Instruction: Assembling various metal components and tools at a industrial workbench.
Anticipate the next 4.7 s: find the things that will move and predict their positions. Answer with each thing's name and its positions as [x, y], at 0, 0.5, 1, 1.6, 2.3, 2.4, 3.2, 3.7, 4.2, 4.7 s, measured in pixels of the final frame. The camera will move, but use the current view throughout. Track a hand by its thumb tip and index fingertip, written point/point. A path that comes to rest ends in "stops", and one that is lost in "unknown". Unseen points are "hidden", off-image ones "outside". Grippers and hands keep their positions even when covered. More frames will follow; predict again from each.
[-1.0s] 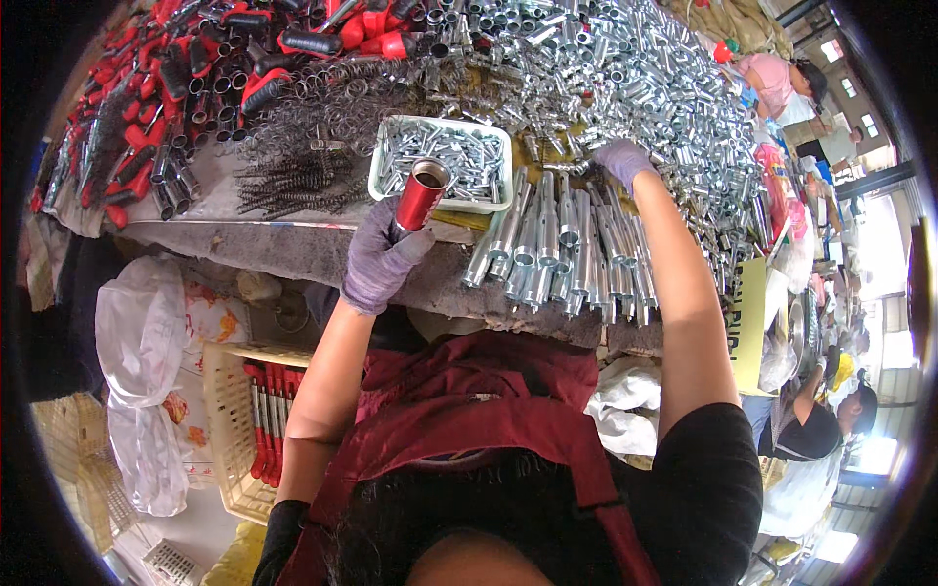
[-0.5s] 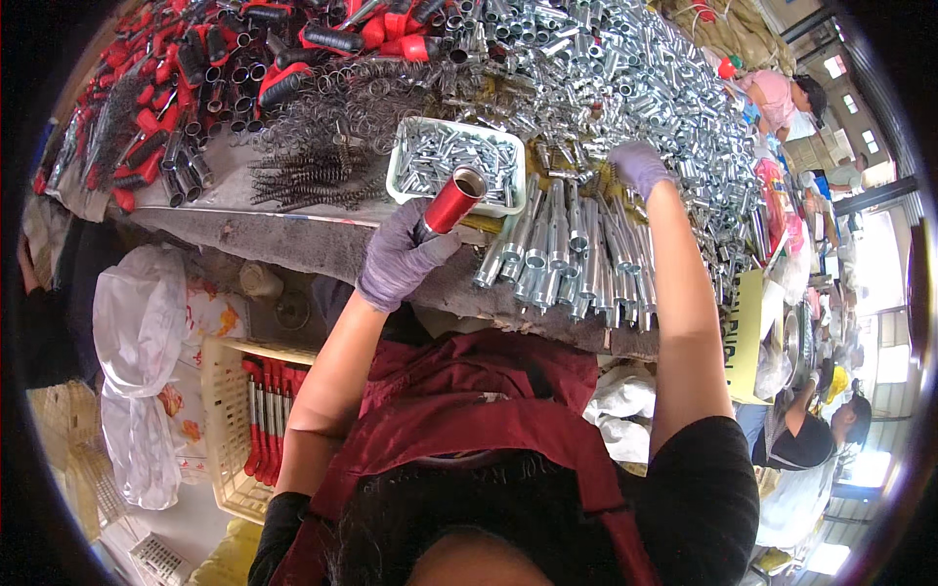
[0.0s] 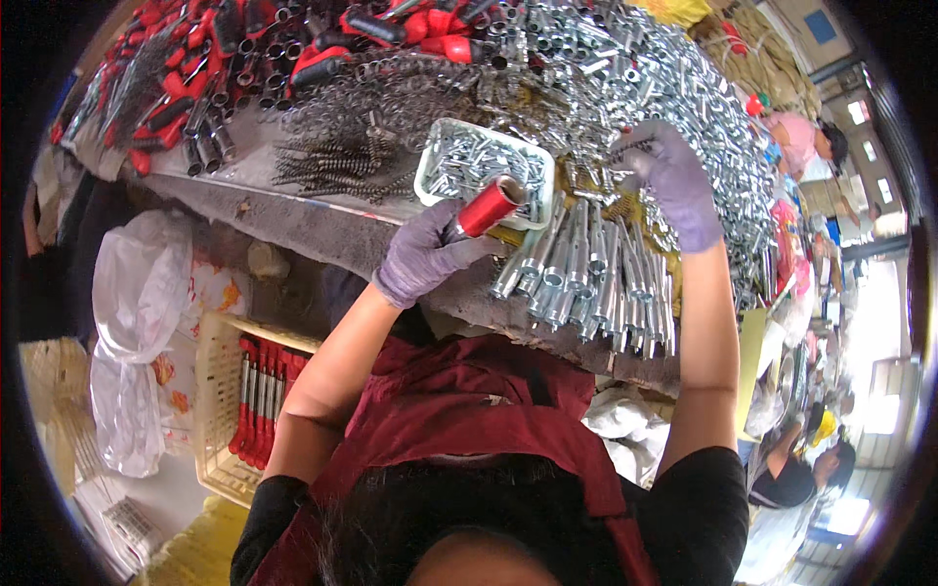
red metal tube with black grip: [485, 209] [497, 224] [498, 219] [508, 237] [519, 260] [520, 269] [520, 290] [521, 265] [515, 281] [490, 271]
red plastic pistol-grip handle: [448, 48] [448, 48] [491, 7] [605, 199] [592, 234] [594, 249] [599, 302] [605, 298] [597, 297] [575, 299]
left hand: [486, 245]/[475, 217] [490, 265]/[486, 232] [491, 257]/[485, 227] [495, 271]/[499, 235] [500, 277]/[487, 245] [500, 288]/[484, 257] [497, 308]/[496, 269] [484, 276]/[482, 246] [487, 292]/[496, 258] [479, 274]/[487, 233]
right hand: [627, 156]/[623, 133] [512, 67]/[514, 83] [518, 25]/[532, 3] [625, 249]/[603, 186] [587, 270]/[588, 223] [587, 288]/[581, 233] [594, 328]/[590, 277] [595, 311]/[588, 281] [613, 290]/[610, 257] [581, 305]/[597, 274]

